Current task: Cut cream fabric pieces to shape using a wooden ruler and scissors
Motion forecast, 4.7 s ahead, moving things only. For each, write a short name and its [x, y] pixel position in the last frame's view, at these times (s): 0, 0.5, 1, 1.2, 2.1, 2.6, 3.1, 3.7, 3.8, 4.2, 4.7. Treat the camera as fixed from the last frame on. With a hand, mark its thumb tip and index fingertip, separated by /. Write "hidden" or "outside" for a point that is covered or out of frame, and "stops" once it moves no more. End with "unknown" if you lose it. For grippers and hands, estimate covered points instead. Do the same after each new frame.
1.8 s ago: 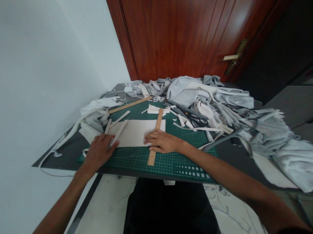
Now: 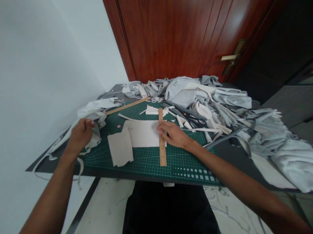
wide wooden ruler: [162, 136] [162, 136] [160, 135] [161, 135] [161, 135] [161, 135] [167, 144] [165, 146] stops
large cream fabric rectangle: [144, 133] [144, 133] [144, 133] [144, 133] [142, 132] [142, 133] [144, 144] [145, 143] stops
small tapered cream fabric piece: [121, 148] [121, 147] [110, 142] stops
pink tailor's chalk: hidden hidden hidden hidden [166, 130] [168, 134] [171, 131] [172, 131] [172, 129] stops
left hand: [94, 122]/[96, 127] [136, 144]/[136, 150] [148, 126]/[146, 130] [163, 121]/[161, 127] [159, 122]/[160, 122] [157, 130]/[159, 124] [161, 139]/[163, 131] [164, 143]/[167, 131] [165, 145]/[167, 132] [165, 151]/[168, 133] [165, 152]/[171, 137]
right hand: [160, 133]/[158, 134] [169, 135]/[165, 135] [166, 137]/[158, 128] [166, 136]/[160, 125] [167, 132]/[167, 131] [169, 136]/[168, 136] [171, 133]/[172, 133] [172, 132]/[173, 133] [172, 131]/[173, 131] stops

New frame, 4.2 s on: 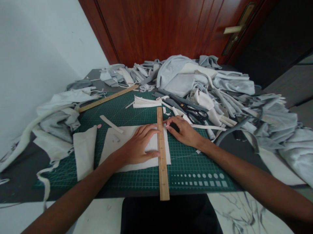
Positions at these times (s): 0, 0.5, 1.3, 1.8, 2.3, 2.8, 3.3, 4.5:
pink tailor's chalk: [165, 125] [168, 125] [170, 120] [165, 121] [165, 121] [166, 121] [165, 122] [165, 126]
right hand: [167, 127]/[167, 127] [169, 127]/[169, 128] [171, 122]/[169, 122] [165, 122]/[164, 123] [166, 121]/[164, 123] [167, 121]/[164, 123] [167, 121]/[165, 123] [169, 125]/[163, 128]

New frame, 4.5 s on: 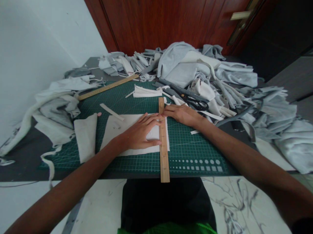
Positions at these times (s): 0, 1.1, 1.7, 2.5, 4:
pink tailor's chalk: [165, 116] [167, 145] [165, 132] [166, 139] [167, 137]
left hand: [162, 145]/[164, 126] [166, 152]/[165, 127] stops
right hand: [169, 115]/[163, 117] [169, 146]/[167, 146] [171, 130]/[164, 134] [173, 136]/[166, 141] [171, 134]/[167, 139]

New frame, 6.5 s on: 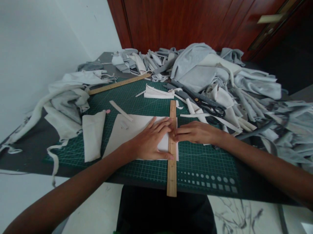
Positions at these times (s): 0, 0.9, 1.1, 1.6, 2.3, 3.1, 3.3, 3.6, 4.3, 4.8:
pink tailor's chalk: [176, 140] [176, 117] [177, 110] [181, 146] stops
left hand: [175, 161]/[175, 132] [175, 160]/[175, 133] [176, 162]/[175, 133] [175, 158]/[179, 133] [168, 156]/[171, 139] [170, 158]/[172, 136] [170, 158]/[172, 139] [170, 158]/[171, 139] stops
right hand: [183, 136]/[175, 141] [180, 115]/[175, 118] [179, 109]/[176, 111] [184, 146]/[181, 150] [184, 145]/[180, 149] [183, 147]/[179, 149] stops

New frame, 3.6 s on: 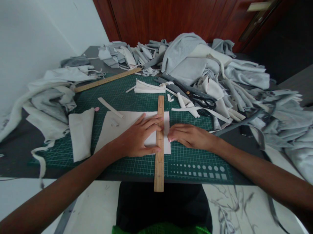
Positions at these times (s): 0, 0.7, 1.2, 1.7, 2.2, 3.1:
pink tailor's chalk: [170, 139] [169, 140] [169, 139] [169, 140] [175, 122] [181, 110]
right hand: [173, 141]/[170, 143] [172, 141]/[169, 143] [172, 141]/[169, 143] [171, 141]/[168, 143] [174, 123]/[174, 123] [183, 110]/[182, 109]

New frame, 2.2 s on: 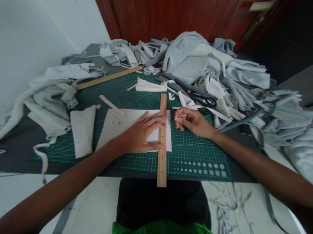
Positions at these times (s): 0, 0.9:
pink tailor's chalk: [177, 120] [182, 108]
right hand: [176, 121]/[175, 120] [184, 109]/[183, 108]

